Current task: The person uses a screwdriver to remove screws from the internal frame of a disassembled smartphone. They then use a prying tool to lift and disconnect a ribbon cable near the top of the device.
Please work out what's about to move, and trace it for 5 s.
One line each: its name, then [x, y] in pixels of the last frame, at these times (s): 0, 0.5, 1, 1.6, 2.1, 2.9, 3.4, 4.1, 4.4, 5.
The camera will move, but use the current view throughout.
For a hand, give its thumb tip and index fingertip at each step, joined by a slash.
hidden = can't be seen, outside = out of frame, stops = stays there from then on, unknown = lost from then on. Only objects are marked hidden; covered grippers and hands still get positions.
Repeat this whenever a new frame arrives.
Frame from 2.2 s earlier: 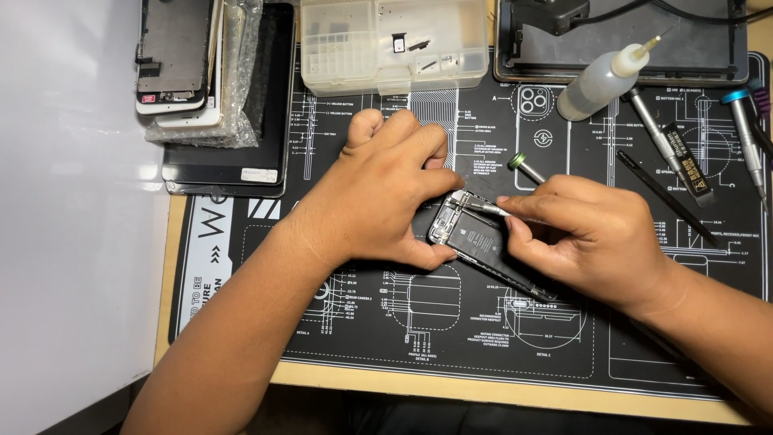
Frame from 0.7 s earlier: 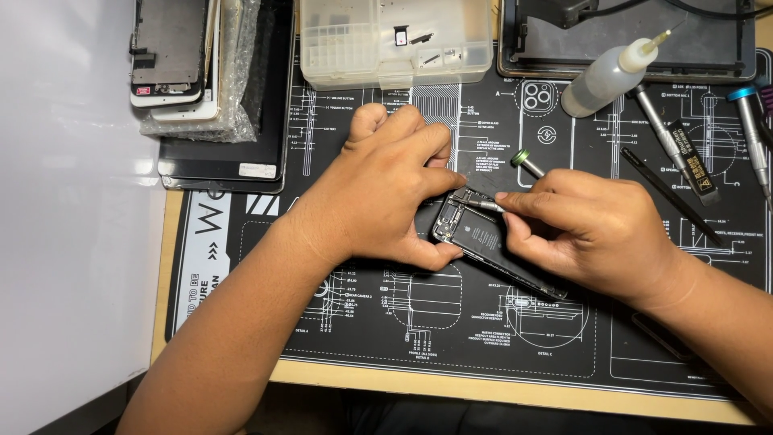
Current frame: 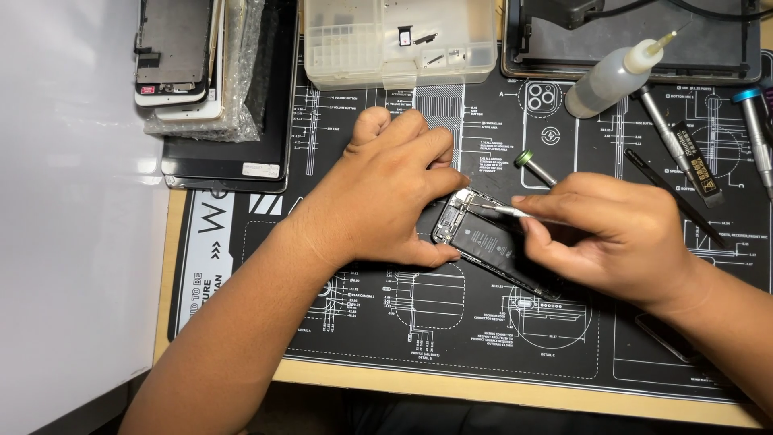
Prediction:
silver screwdriver with red cap: [531, 215] [564, 199] [560, 203] [561, 191] [566, 202] stops
left hand: [457, 262]/[453, 189] [447, 207]/[437, 212] [433, 220]/[441, 210] [455, 203]/[445, 203] [458, 194]/[456, 202] stops
right hand: [521, 219]/[517, 202] [550, 200]/[546, 188] [546, 202]/[536, 191] [550, 192]/[541, 183] [544, 197]/[533, 191] [545, 198]/[534, 190] [546, 197]/[535, 189] [544, 200]/[531, 193] [541, 202]/[531, 196] [539, 204]/[528, 191]

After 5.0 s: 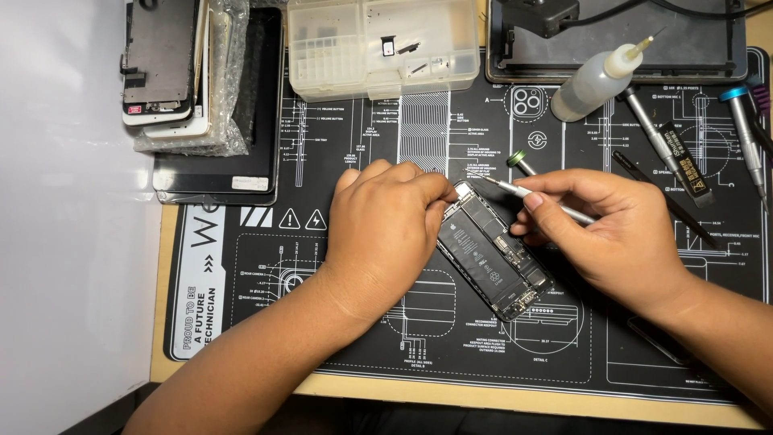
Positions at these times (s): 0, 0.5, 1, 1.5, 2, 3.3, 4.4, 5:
silver screwdriver with red cap: [553, 204] [554, 204] [555, 204] [541, 214] [537, 215] [537, 216] [547, 212] [573, 207]
left hand: [446, 199]/[450, 198] [441, 202]/[438, 204] [434, 199]/[440, 194] [430, 195]/[438, 196] [448, 201]/[444, 198] [441, 205]/[439, 194] [430, 245]/[425, 213] [425, 257]/[420, 236]
right hand: [529, 203]/[518, 191] [531, 203]/[520, 191] [532, 202]/[519, 190] [518, 213]/[508, 203] [513, 213]/[506, 205] [510, 217]/[503, 206] [548, 221]/[546, 208] [571, 224]/[556, 202]

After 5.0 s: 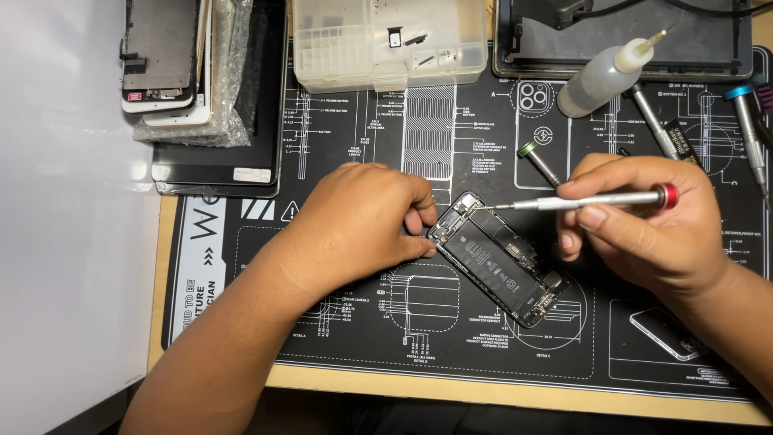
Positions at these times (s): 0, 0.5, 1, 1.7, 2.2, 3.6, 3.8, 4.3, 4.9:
opened smartphone with exposed battery: [498, 259] [495, 258] [507, 265] [513, 263] [518, 260] [516, 262] stops
silver screwdriver with red cap: [582, 202] [597, 171] [597, 165] [633, 208] [584, 231] [547, 228] stops
left hand: [431, 251]/[426, 230] [441, 256]/[469, 182] [455, 268]/[466, 194] [457, 267]/[474, 195] [465, 266]/[473, 201] stops
right hand: [580, 219]/[565, 196] [606, 168]/[580, 161] [573, 165]/[649, 66] [640, 209]/[656, 204] [576, 240]/[579, 220] [540, 235]/[540, 225] [539, 236]/[539, 226] [538, 240]/[534, 233] [539, 240]/[534, 235]

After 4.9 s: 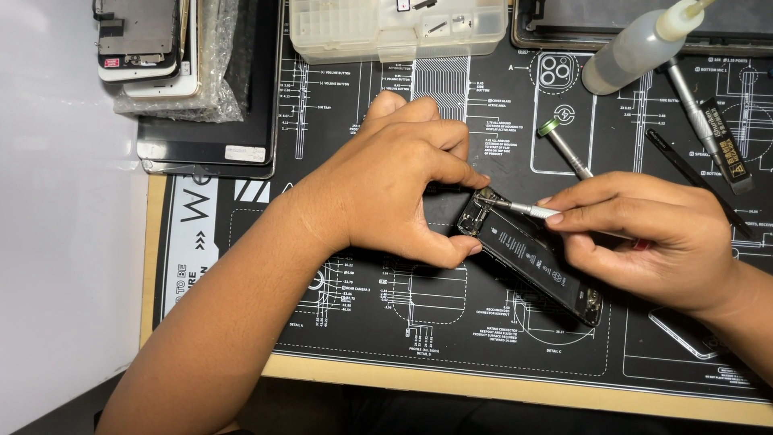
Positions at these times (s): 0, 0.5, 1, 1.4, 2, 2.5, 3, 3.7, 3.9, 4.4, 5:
opened smartphone with exposed battery: [530, 256] [530, 257] [528, 258] [527, 258] [526, 258] [520, 260] [519, 257] [517, 257] [517, 257] [516, 256] [501, 253]
silver screwdriver with red cap: [563, 220] [563, 220] [553, 223] [539, 228] [544, 224] [564, 230] [583, 232] [571, 231] [582, 213] [567, 267] [541, 233]
left hand: [476, 258]/[489, 188] [476, 259]/[489, 187] [472, 261]/[489, 190] [472, 262]/[489, 189] [472, 262]/[489, 189] [467, 263]/[489, 187] [476, 227]/[488, 187] [478, 209]/[470, 204] [471, 202]/[460, 199] [394, 113]/[403, 115] [452, 200]/[444, 209]
right hand: [559, 231]/[554, 225] [560, 226]/[553, 227] [550, 248]/[545, 234] [546, 261]/[535, 235] [551, 260]/[542, 234] [566, 253]/[563, 229] [579, 236]/[580, 217] [566, 236]/[567, 215] [595, 228]/[590, 197] [531, 316]/[587, 270] [492, 299]/[551, 246]

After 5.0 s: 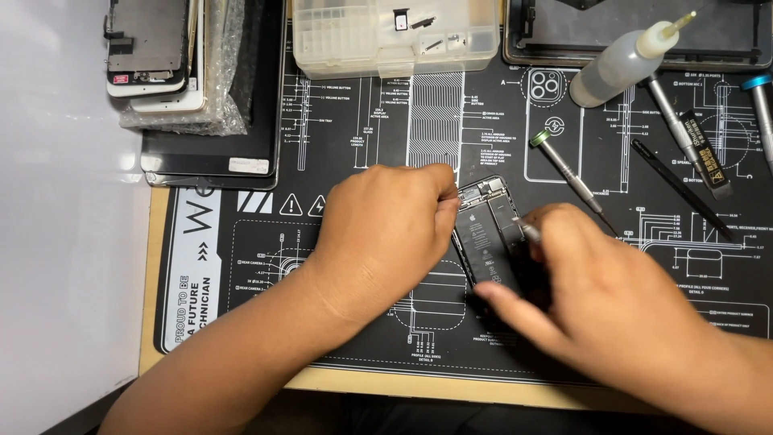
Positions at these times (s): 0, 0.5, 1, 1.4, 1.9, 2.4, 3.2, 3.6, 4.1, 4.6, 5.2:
opened smartphone with exposed battery: [494, 251] [503, 260] [514, 266] stops
silver screwdriver with red cap: [531, 232] [527, 183] [569, 194] [573, 192] [576, 192] [577, 193] [572, 195] [573, 196] [572, 198] [570, 201] [569, 203]
silver screwdriver with green cap: [574, 181] [574, 181] [571, 162] [588, 154] [590, 160] stops
left hand: [446, 202]/[438, 211] [466, 209]/[451, 221] [475, 203]/[477, 217] [487, 203]/[480, 209] [488, 203]/[480, 211] [489, 206]/[481, 212] [493, 207]/[474, 215] [493, 212]/[497, 217] [506, 215]/[508, 214] [508, 221]/[509, 212] [509, 223]/[511, 209]
right hand: [487, 297]/[541, 245] [548, 201]/[538, 174] [566, 210]/[533, 183] [565, 207]/[531, 182] [566, 208]/[532, 181] [557, 209]/[527, 183] [552, 212]/[525, 187] [552, 211]/[525, 187] [552, 213]/[524, 188] [557, 212]/[524, 194] [556, 211]/[527, 195]

